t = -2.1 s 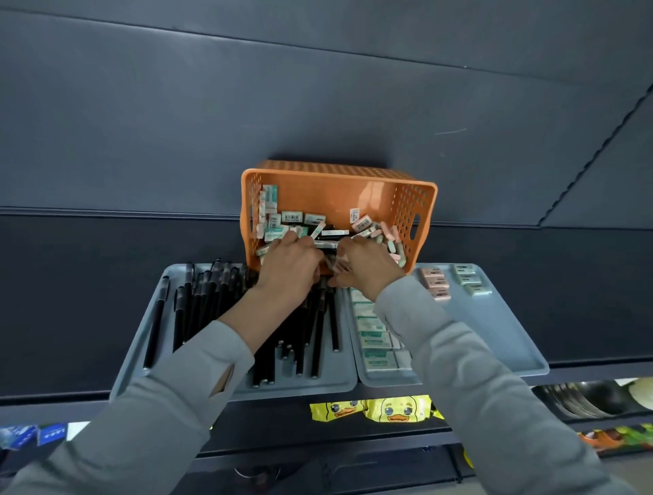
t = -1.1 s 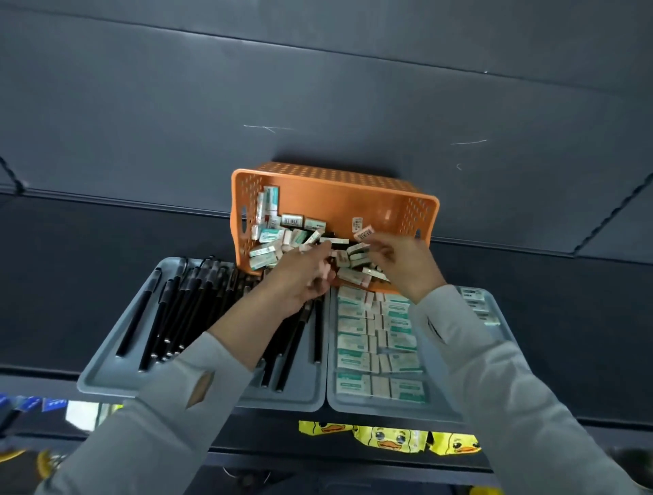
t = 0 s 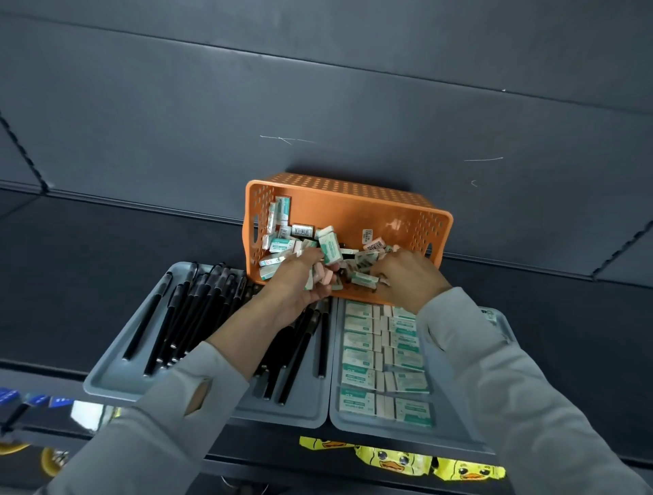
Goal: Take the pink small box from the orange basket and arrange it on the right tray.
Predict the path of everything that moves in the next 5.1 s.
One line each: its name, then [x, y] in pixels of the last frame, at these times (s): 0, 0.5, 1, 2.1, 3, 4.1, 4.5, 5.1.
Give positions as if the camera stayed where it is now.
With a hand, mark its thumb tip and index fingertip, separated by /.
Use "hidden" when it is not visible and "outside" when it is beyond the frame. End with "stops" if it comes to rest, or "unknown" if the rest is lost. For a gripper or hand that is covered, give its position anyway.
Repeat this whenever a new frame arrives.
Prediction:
handful of green and white boxes: [324, 250] [326, 258] [316, 261] [345, 267] [308, 302] [367, 321] [392, 324] [417, 325]
small pale green box: hidden hidden hidden hidden hidden [466, 321] [469, 382] [461, 402]
small pale green box: hidden hidden hidden [362, 254] [332, 286] [387, 324] [410, 328] [434, 331]
left hand: [322, 252]/[330, 254] [325, 227]/[347, 242] [316, 234]/[328, 246] [359, 251]/[354, 250] [323, 283]/[319, 270] [392, 307]/[385, 298] [415, 311]/[408, 300] [442, 313]/[433, 303]
right hand: [380, 280]/[374, 277] [337, 243]/[333, 236] [366, 280]/[353, 250] [385, 237]/[376, 234] [369, 314]/[362, 299] [474, 326]/[471, 316] [500, 354]/[493, 345] [479, 411]/[453, 399]

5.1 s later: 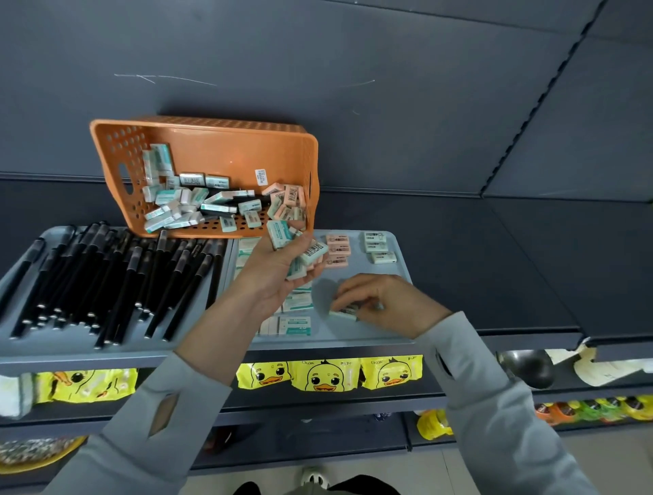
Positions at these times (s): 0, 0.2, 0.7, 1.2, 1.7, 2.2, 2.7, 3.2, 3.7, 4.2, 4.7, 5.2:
handful of green and white boxes: [292, 248] [300, 252] [307, 253] [311, 246] [296, 241] [305, 245] [309, 252] [235, 253] [214, 260] [234, 272] [203, 255] hidden
small pale green box: [345, 311] [343, 309] [389, 283] [388, 278] [387, 272] [385, 267] stops
small pale green box: [313, 252] [322, 258] [330, 261] [340, 249] [349, 288] [393, 291] [392, 288] [390, 284] stops
green and white box: hidden hidden hidden hidden hidden hidden hidden [327, 249] [293, 251] hidden hidden hidden
left hand: [312, 233]/[306, 225] [321, 238]/[315, 228] [328, 240]/[322, 231] [333, 235]/[326, 226] [314, 228]/[310, 221] [323, 233]/[319, 227] [319, 227]/[323, 228] [209, 201]/[241, 218] [206, 232]/[221, 236] [250, 236]/[252, 252] [208, 238]/[218, 233] [228, 247]/[235, 240]
right hand: [359, 315]/[335, 309] [359, 309]/[352, 303] [394, 283]/[391, 279] [334, 254]/[340, 247] [369, 263]/[363, 261] [392, 283]/[390, 274] [361, 246]/[363, 252] [341, 245]/[333, 242] [298, 258]/[297, 242] [264, 229]/[260, 225] [257, 259]/[239, 238] [246, 230]/[238, 224]

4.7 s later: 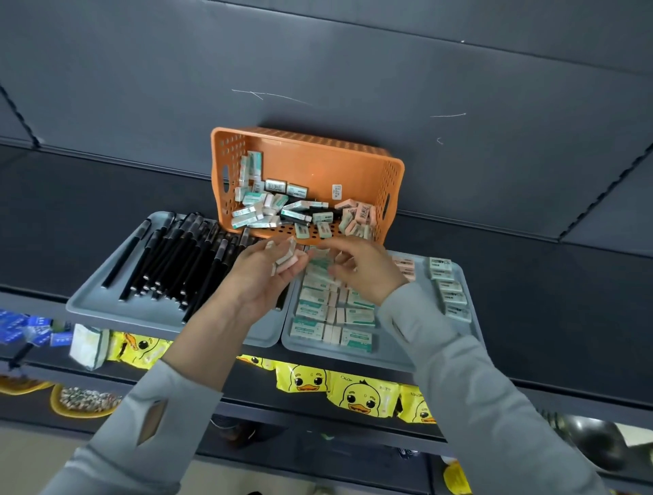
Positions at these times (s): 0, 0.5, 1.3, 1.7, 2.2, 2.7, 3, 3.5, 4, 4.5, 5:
green and white box: hidden [312, 246] [355, 276] hidden hidden hidden hidden hidden hidden hidden hidden
green and white box: hidden [290, 252] [306, 241] [334, 252] [322, 274] hidden hidden hidden hidden hidden hidden
small pink box: hidden hidden hidden hidden [297, 257] [382, 255] [408, 266] [404, 294] [395, 296] [407, 295] [407, 295]
small pink box: hidden hidden hidden hidden [292, 272] [328, 266] [357, 250] [360, 256] [362, 264] [391, 277] [402, 307]
left hand: [292, 242]/[299, 238] [308, 254]/[315, 248] [307, 249]/[315, 243] [311, 246]/[313, 242] [303, 255]/[304, 234] [328, 251]/[343, 244] [348, 256]/[360, 246] [350, 260]/[359, 251] [358, 273]/[360, 254] [384, 282]/[385, 263] [354, 296]/[364, 275]
right hand: [329, 269]/[315, 247] [326, 240]/[319, 234] [353, 282]/[346, 276] [340, 258]/[334, 244] [323, 282]/[323, 275] [395, 262]/[384, 255] [420, 277]/[414, 264] [414, 303]/[409, 289] [393, 302]/[389, 293] [399, 271]/[397, 258] [397, 314]/[399, 301]

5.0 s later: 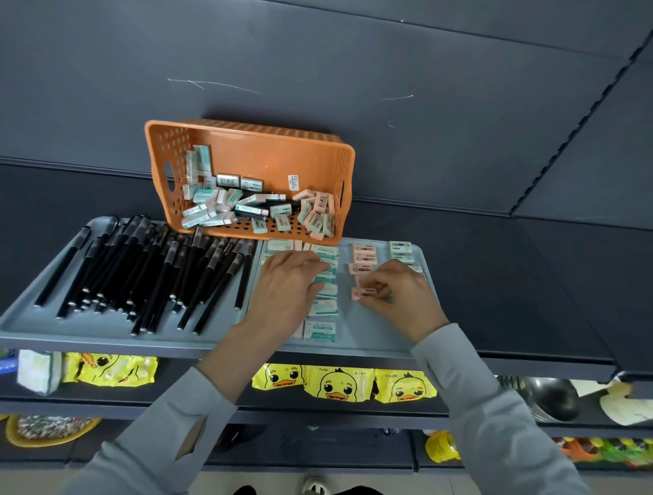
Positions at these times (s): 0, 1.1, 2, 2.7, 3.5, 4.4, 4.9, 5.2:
handful of small pink boxes: hidden hidden hidden hidden hidden [241, 178] [247, 190] [226, 195]
left hand: [316, 287]/[324, 265] [286, 228]/[279, 189] [288, 220]/[295, 183] [283, 200]/[300, 184] [275, 200]/[283, 179] [226, 165]/[239, 167] [233, 157]/[248, 170] [233, 160]/[238, 164]
right hand: [359, 300]/[361, 287] [299, 202]/[298, 183] [297, 216]/[308, 194] [284, 225]/[298, 197] [282, 219]/[287, 198] [246, 164]/[250, 133] [302, 193]/[283, 190] [311, 229]/[297, 232]

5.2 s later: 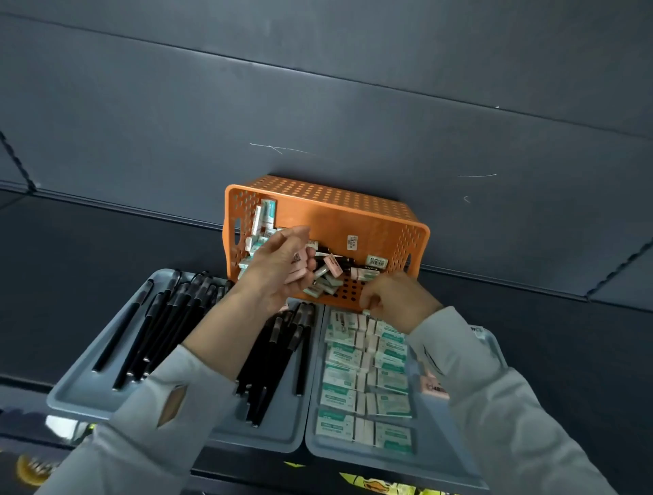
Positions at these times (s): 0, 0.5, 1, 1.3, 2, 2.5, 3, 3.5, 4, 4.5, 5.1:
handful of small pink boxes: [298, 265] [291, 270] [283, 275] [279, 277] [319, 300] [372, 344] [391, 363] [392, 372] [395, 378] [384, 347] [401, 343]
small pink box: hidden [331, 258] [329, 277] [335, 268] [372, 265] [462, 328] [495, 364] [441, 417] stops
small pale green box: hidden hidden hidden hidden [329, 280] [390, 327] [414, 349] [419, 357] [433, 378] [494, 379] [531, 371]
left hand: [311, 232]/[312, 233] [282, 273]/[284, 272] [293, 286]/[282, 280] [292, 254]/[289, 259] [321, 259]/[334, 266] [385, 301]/[391, 306] [401, 323]/[408, 330] [407, 335]/[412, 337] [418, 351]/[423, 346] [371, 309]/[395, 325] [413, 329]/[416, 328]
right hand: [377, 304]/[361, 305] [329, 268]/[330, 256] [330, 284]/[322, 274] [337, 273]/[328, 269] [382, 266]/[364, 256] [457, 343]/[459, 316] [499, 376]/[494, 354] [453, 414]/[445, 400] [451, 379]/[443, 386] [479, 377]/[475, 356] [531, 368]/[529, 359]

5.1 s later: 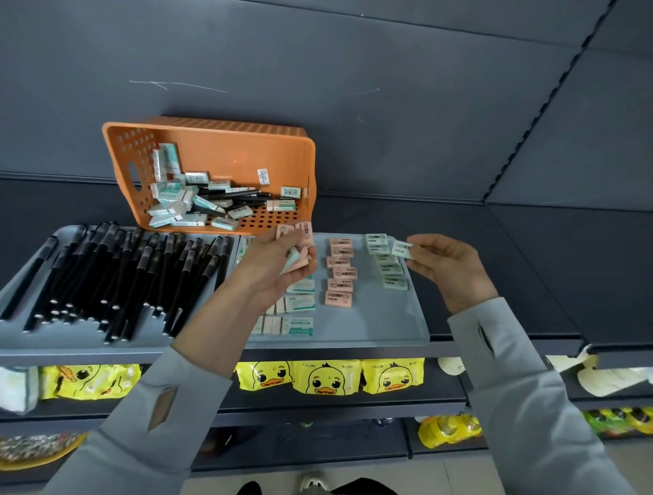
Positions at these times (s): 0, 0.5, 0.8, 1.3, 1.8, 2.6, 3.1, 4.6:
handful of small pink boxes: [296, 247] [327, 261] [344, 266] [331, 268] [320, 269] [331, 291] [309, 268] [301, 262]
small pale green box: [402, 249] [389, 299] [392, 296] [392, 296] [392, 296] [392, 296] [392, 296] hidden
small pink box: hidden hidden [369, 268] [405, 288] [411, 314] [400, 310] [400, 310] hidden
small pink box: hidden hidden hidden hidden hidden [350, 269] [349, 261] [341, 312]
left hand: [304, 233]/[308, 232] [343, 254]/[342, 241] [367, 264]/[364, 255] [331, 249]/[346, 250] [326, 234]/[332, 248] [353, 251]/[348, 267] [306, 245]/[324, 245] [296, 239]/[309, 248]
right hand: [410, 252]/[407, 244] [393, 302]/[394, 298] [375, 252]/[369, 250] [416, 283]/[416, 275] [406, 298]/[404, 293] [368, 257]/[359, 253] [364, 260]/[355, 245] [338, 262]/[334, 258]

